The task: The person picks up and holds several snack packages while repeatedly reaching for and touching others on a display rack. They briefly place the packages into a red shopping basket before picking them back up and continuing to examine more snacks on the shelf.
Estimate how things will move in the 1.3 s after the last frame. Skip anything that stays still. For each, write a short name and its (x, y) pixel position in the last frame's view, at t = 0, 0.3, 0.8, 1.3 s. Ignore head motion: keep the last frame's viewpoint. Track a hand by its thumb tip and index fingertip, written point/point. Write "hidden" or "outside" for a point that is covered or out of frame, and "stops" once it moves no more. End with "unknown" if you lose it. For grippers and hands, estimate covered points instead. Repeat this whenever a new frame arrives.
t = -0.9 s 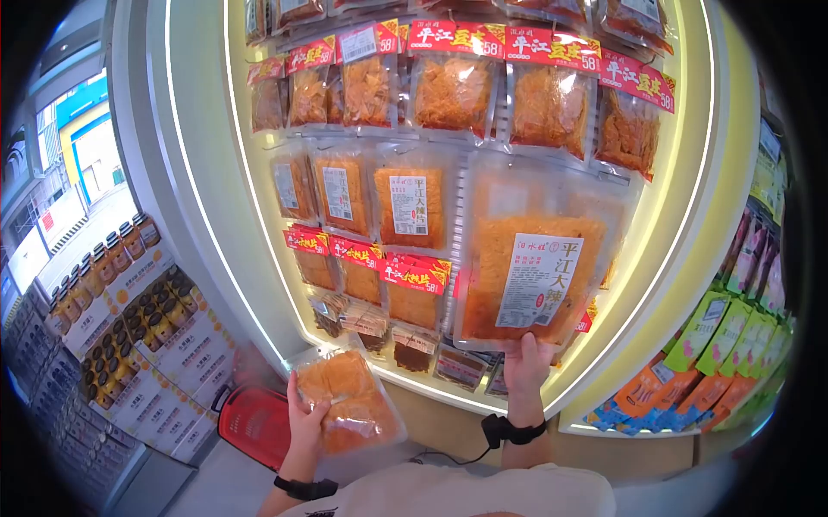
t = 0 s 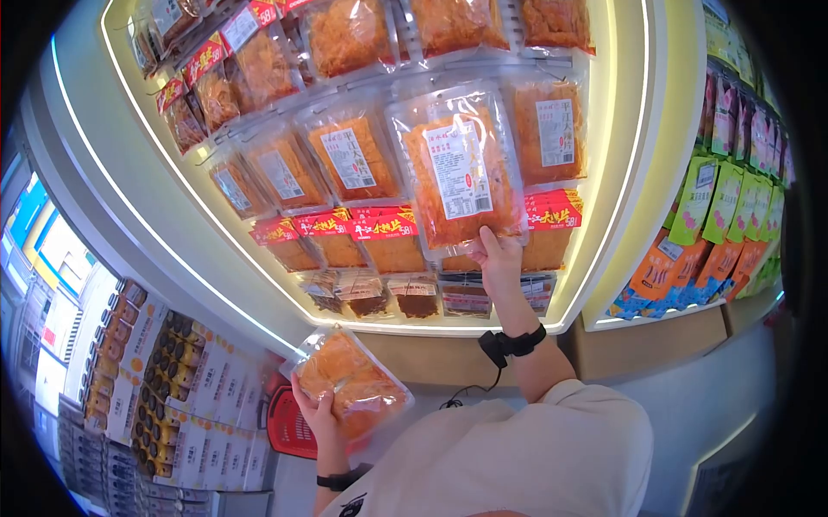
orange snack packet with white label: (458, 169) (457, 160) (451, 153) (451, 140)
right hand: (484, 227)/(480, 225) (481, 220)/(476, 213) (472, 210)/(468, 210) (465, 221)/(459, 230)

